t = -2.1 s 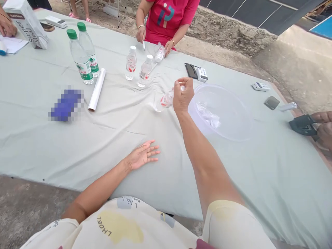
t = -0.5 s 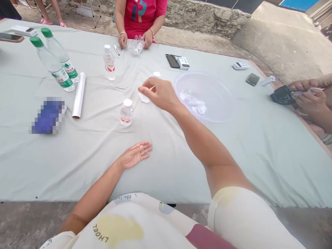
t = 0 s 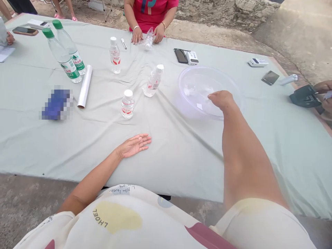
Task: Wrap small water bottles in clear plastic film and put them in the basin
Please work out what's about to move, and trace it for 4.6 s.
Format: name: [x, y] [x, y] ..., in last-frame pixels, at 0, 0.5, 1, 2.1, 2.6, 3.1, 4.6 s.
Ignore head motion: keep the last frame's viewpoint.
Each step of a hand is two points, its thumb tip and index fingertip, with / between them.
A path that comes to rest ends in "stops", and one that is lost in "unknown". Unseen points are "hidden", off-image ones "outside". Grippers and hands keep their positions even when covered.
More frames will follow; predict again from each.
clear plastic film sheet: [206, 99] [142, 141] [135, 151] [128, 142] [145, 138] [147, 146] [133, 149]
left hand: [142, 138]/[147, 136] [140, 137]/[139, 139] [133, 144]/[131, 144] [122, 146]/[122, 145] [116, 141]/[114, 145] [126, 148]/[123, 151] [122, 152]/[126, 143]
right hand: [206, 91]/[205, 98] [153, 147]/[152, 148] [154, 153]/[154, 151] [157, 148]/[155, 149] [149, 146]/[148, 143] [161, 147]/[156, 145] [144, 152]/[150, 139]

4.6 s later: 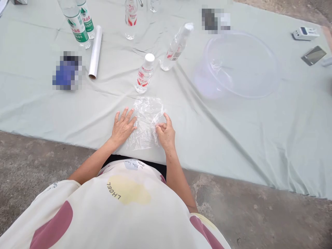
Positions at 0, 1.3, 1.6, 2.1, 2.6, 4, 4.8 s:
small water bottle with red label: [145, 74] [145, 74] [145, 74] [144, 74] [143, 124] [130, 129] [140, 129]
clear plastic film sheet: [146, 123] [158, 129] [156, 128] [153, 128] [157, 128] [153, 129] [158, 133]
left hand: [134, 126]/[139, 118] [136, 144]/[142, 120] [134, 144]/[141, 120] [136, 144]/[143, 118] [136, 144]/[142, 114] [129, 148]/[125, 149] [141, 149]/[142, 152]
right hand: [158, 126]/[164, 114] [188, 121]/[189, 120] [192, 114]/[191, 115] [136, 85]/[145, 72] [150, 121]/[144, 126] [137, 112]/[131, 111] [149, 114]/[142, 115]

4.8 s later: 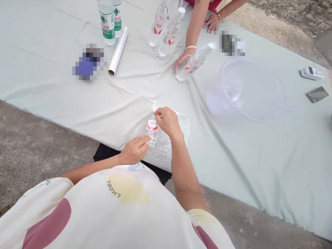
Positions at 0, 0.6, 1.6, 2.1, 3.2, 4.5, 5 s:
small water bottle with red label: [152, 129] [173, 130] [189, 138] [180, 133] [172, 111] [196, 57] [196, 57]
clear plastic film sheet: [166, 136] [179, 128] [192, 135] [185, 131] [172, 111] [199, 54] [199, 54]
clear plastic film sheet: hidden [238, 90] [238, 90] [238, 90] [238, 90] [239, 90] [169, 111]
right hand: [160, 116]/[153, 116] [176, 128]/[174, 123] [191, 146]/[188, 139] [209, 144]/[202, 140] [178, 105]/[183, 101] [258, 85]/[253, 89] [170, 128]/[166, 123]

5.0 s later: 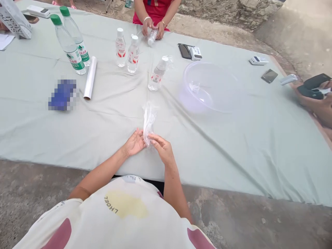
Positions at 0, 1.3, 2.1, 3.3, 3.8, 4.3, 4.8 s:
small water bottle with red label: [133, 55] [133, 55] [133, 55] [133, 55] [133, 55] [133, 56] [138, 68]
clear plastic film sheet: [149, 123] [142, 141] [142, 135] [142, 133] [153, 135] [153, 140] [145, 132]
left hand: [141, 127]/[148, 131] [131, 134]/[128, 135] [131, 137]/[128, 141] [138, 145]/[135, 125] [132, 144]/[128, 123] [140, 140]/[141, 125] [120, 136]/[119, 126]
right hand: [152, 141]/[148, 137] [153, 145]/[154, 144] [153, 137]/[153, 138] [181, 137]/[185, 129] [171, 142]/[167, 135] [127, 65]/[131, 51] [134, 67]/[135, 63]

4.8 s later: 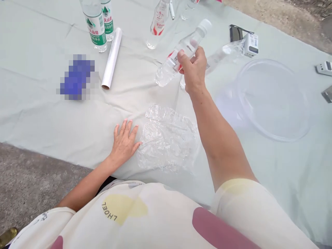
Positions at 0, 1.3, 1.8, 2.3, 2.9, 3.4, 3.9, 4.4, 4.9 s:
small water bottle with red label: [182, 55] [153, 139] [156, 140] [173, 138] [191, 141] [209, 148] [190, 156] [180, 181] [188, 172]
clear plastic film sheet: [167, 139] [171, 146] [172, 147] [180, 141] [191, 135] [208, 145] [194, 150] [181, 180] [187, 171]
left hand: [139, 140]/[139, 127] [139, 156]/[140, 157] [142, 158]/[145, 160] [178, 163]/[180, 158] [202, 182]/[209, 170] [190, 161]/[189, 153] [182, 176]/[180, 152] [161, 192]/[173, 173] [157, 145]/[168, 156]
right hand: [179, 52]/[178, 46] [153, 111]/[143, 111] [169, 120]/[160, 122] [180, 128]/[181, 138] [191, 138]/[189, 129] [205, 144]/[205, 144] [197, 165]/[191, 152] [210, 184]/[203, 172] [223, 184]/[220, 184]

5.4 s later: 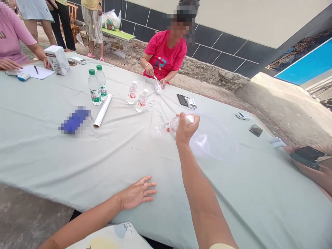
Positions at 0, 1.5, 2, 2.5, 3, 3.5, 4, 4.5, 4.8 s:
small water bottle with red label: [174, 124] [163, 117] stops
clear plastic film sheet: [173, 125] [163, 116] stops
clear plastic film sheet: [200, 142] [207, 135] [182, 169] [150, 164] [149, 166] [135, 168] [141, 166] [142, 167] [138, 166]
left hand: [149, 186]/[153, 177] [150, 185]/[155, 182] [150, 171]/[151, 173] [150, 158]/[147, 160] [130, 145]/[129, 149] [126, 162]/[129, 152] [120, 187]/[127, 161] [122, 190]/[128, 163] [122, 190]/[128, 160]
right hand: [181, 114]/[184, 118] [202, 131]/[206, 135] [202, 160]/[179, 156] [163, 167]/[160, 159] [169, 171]/[169, 170] [139, 177]/[131, 173] [171, 160]/[172, 157] [140, 104]/[152, 98] [141, 104]/[146, 101]

